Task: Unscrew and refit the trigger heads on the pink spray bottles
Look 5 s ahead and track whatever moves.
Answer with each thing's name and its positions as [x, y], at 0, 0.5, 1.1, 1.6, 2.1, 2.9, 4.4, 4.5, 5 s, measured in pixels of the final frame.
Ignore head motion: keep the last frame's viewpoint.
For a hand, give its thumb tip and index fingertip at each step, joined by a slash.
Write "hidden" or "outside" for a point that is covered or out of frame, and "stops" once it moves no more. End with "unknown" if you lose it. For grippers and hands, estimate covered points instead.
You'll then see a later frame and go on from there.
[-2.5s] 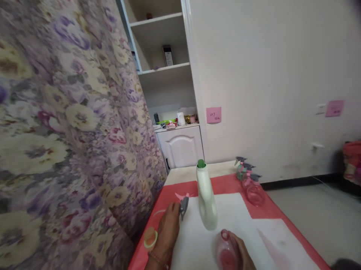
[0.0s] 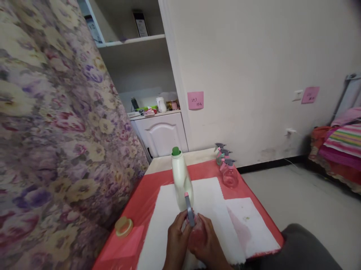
pink spray bottle body: [197, 235] [193, 241] stops
left hand: [193, 220]/[193, 212] [193, 221]/[193, 213] [192, 222]/[194, 213] [192, 222]/[194, 214] [188, 206]/[187, 217] [190, 207]/[187, 216] stops
right hand: [194, 244]/[199, 216] [199, 228]/[198, 210] [190, 217]/[187, 212] [188, 215]/[189, 215] [187, 216]/[189, 213] [191, 218]/[196, 219] [189, 220]/[187, 214] [191, 217]/[189, 216] [189, 221]/[193, 215]

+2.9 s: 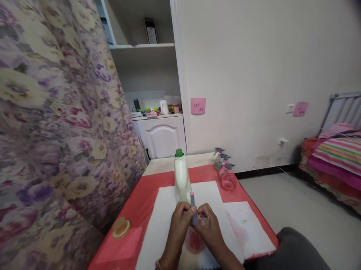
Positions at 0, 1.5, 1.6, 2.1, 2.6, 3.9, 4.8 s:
left hand: [194, 207]/[191, 215] [194, 209]/[191, 214] [194, 209]/[192, 214] [194, 209]/[192, 214] [195, 209]/[193, 214] [195, 209]/[193, 213] [201, 245]/[189, 217]
right hand: [194, 218]/[198, 219] [193, 220]/[191, 214] [195, 216]/[193, 216] [192, 221]/[196, 216] [192, 220]/[192, 213] [194, 219]/[193, 216] [203, 247]/[204, 226]

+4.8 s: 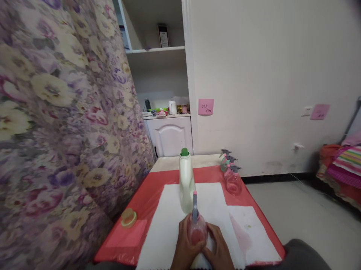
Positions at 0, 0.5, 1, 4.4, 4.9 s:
pink spray bottle body: [196, 231] [189, 228] [186, 226] [156, 170] [156, 170]
grey and pink trigger head: [195, 207] [190, 204] [188, 206] [155, 158] [155, 158]
left hand: [201, 243]/[191, 215] [193, 238]/[185, 212] [189, 235]/[180, 211] unknown
right hand: [203, 245]/[206, 225] [202, 248]/[200, 234] [202, 248]/[199, 237] [233, 187]/[240, 175] [232, 185]/[237, 174]

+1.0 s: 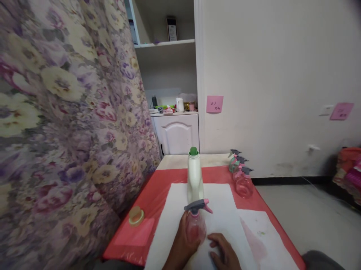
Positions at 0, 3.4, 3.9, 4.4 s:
pink spray bottle body: [195, 227] [163, 167] stops
grey and pink trigger head: [197, 206] [161, 155] stops
pink spray bottle with grey trigger: [244, 185] [245, 180] [244, 180] [244, 193]
right hand: [212, 251]/[209, 239] [243, 188]/[251, 176] [242, 186]/[247, 175] [242, 200]/[244, 185]

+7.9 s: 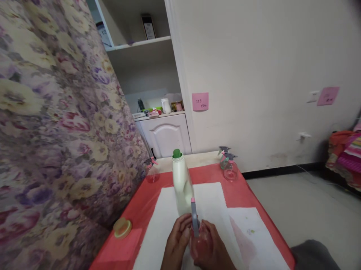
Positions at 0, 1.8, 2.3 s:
left hand: [189, 226]/[191, 215] [199, 227]/[202, 215] [197, 229]/[198, 217]

